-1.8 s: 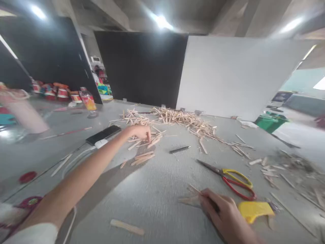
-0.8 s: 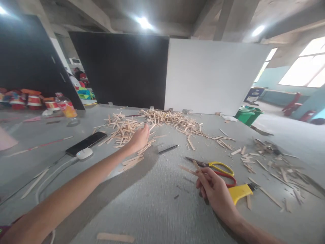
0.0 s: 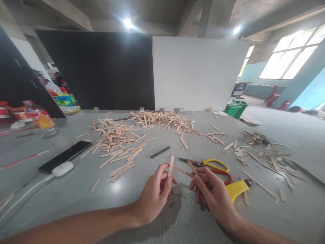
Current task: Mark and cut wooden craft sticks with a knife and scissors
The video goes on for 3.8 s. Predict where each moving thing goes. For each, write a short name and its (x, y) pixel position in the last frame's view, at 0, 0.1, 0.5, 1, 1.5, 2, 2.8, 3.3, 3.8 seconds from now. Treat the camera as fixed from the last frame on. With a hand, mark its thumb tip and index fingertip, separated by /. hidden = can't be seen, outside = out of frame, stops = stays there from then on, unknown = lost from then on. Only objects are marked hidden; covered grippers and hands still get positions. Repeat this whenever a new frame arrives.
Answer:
wooden craft stick: (171, 167) (172, 166) (169, 164) (174, 170) (167, 164) (173, 168) (176, 170) stops
long wooden craft stick: (193, 169) (192, 169) (192, 168) (179, 170) stops
wooden craft stick: (184, 172) (185, 173) (187, 183) (187, 172) (183, 173) (182, 174) (182, 180) stops
left hand: (175, 176)/(173, 169) (175, 175)/(173, 168) (173, 170)/(173, 169) (169, 171)/(172, 180) (170, 170)/(171, 172) (174, 177)/(178, 174) (173, 181)/(181, 173) (175, 181)/(182, 172) (175, 185)/(181, 168)
right hand: (194, 174)/(192, 177) (193, 174)/(192, 175) (194, 173)/(190, 173) (194, 176)/(190, 179) (193, 180)/(187, 174) (188, 181)/(182, 176) (191, 182)/(185, 178) (192, 183)/(189, 185) (191, 182)/(189, 184)

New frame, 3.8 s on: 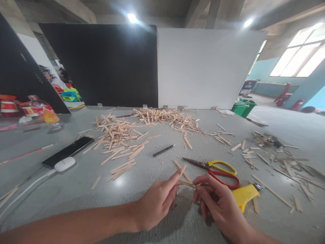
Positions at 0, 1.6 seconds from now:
wooden craft stick: (181, 172) (166, 164)
wooden craft stick: (186, 184) (178, 164)
left hand: (178, 188)/(185, 169) (169, 171)/(167, 187)
right hand: (196, 185)/(193, 186) (226, 181)/(219, 181)

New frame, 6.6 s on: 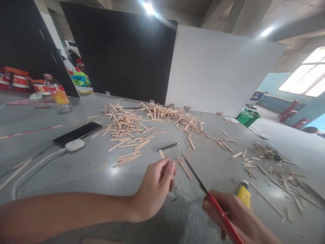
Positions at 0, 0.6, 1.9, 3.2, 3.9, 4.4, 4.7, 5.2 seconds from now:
wooden craft stick: (163, 157) (175, 165) (180, 170) (183, 178) (189, 183) (189, 193) (191, 196) (191, 198)
long wooden craft stick: (185, 168) (185, 168) (185, 168) (185, 168) (193, 168) (199, 169) (197, 172) (196, 173)
wooden craft stick: hidden (193, 182) (186, 187) (192, 183) (183, 167) (189, 180) stops
left hand: (176, 162)/(173, 180) (189, 182)/(182, 198) (179, 189)/(187, 167) (190, 184)/(186, 184) (185, 174)/(182, 184) (187, 184)/(190, 184) (188, 185)/(189, 188) (187, 186)/(189, 189)

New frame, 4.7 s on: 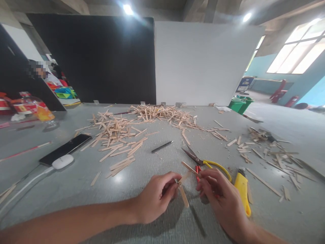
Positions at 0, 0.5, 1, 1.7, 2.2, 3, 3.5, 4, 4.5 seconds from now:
wooden craft stick: (184, 196) (185, 197) (185, 196) (185, 200) (182, 198) (187, 189) (182, 187) (182, 188) (182, 191)
long wooden craft stick: (191, 169) (189, 169) (188, 168) (183, 175) (177, 179) (178, 181) (178, 185) (178, 185) (177, 188)
left hand: (181, 185)/(184, 187) (181, 186)/(184, 188) (182, 185)/(184, 188) (181, 186)/(184, 192) (180, 183)/(179, 177) (183, 197)/(183, 179) (186, 207)/(187, 191) (189, 209)/(187, 185) (189, 200)/(186, 194)
right hand: (203, 181)/(199, 177) (202, 183)/(197, 180) (201, 187)/(193, 183) (198, 193)/(187, 185) (194, 199)/(183, 190) (193, 192)/(189, 192) (193, 193)/(189, 193) (192, 195)/(189, 199) (191, 195)/(186, 195)

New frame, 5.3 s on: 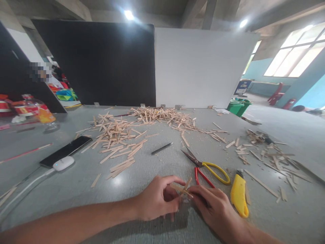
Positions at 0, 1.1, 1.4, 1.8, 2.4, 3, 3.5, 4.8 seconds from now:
wooden craft stick: (184, 192) (185, 197) (178, 210) (177, 209) (183, 199) (184, 202) (183, 194) (181, 189)
long wooden craft stick: (179, 189) (178, 186) hidden hidden hidden (180, 190) (183, 183) (182, 177)
wooden craft stick: (186, 186) (187, 185) (180, 187) (180, 189) (183, 184) (183, 182) (180, 176) (187, 175)
left hand: (187, 203)/(187, 189) (185, 191)/(188, 182) (188, 193)/(183, 197) (186, 193)/(179, 201) (185, 187)/(186, 197) (183, 190)/(184, 192) (178, 182)/(179, 187) (184, 201)/(186, 186)
right hand: (192, 194)/(186, 195) (189, 196)/(185, 203) (186, 205)/(185, 212) (183, 200)/(188, 218) (184, 193)/(185, 210) (186, 186)/(186, 200) (198, 179)/(188, 183) (193, 189)/(185, 182)

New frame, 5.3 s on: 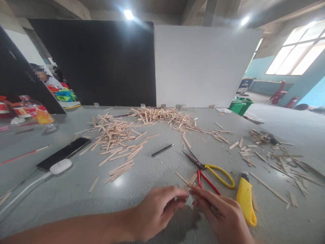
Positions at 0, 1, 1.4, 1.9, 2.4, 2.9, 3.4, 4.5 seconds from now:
wooden craft stick: (187, 189) (182, 189) (182, 185) (183, 187) (183, 189) (181, 194) (183, 193) (182, 199)
long wooden craft stick: (184, 180) (186, 179) (186, 178) (186, 179) (184, 182) (186, 183) (187, 184) (187, 187)
wooden craft stick: (192, 180) (192, 176) (194, 175) (194, 176) (190, 187) (189, 178) (188, 177) (184, 178)
left hand: (183, 204)/(188, 203) (182, 199)/(183, 181) (179, 193)/(184, 186) (181, 196)/(186, 188) (183, 198)/(186, 192) (188, 208)/(182, 178) (190, 209)/(186, 187) (192, 226)/(187, 182)

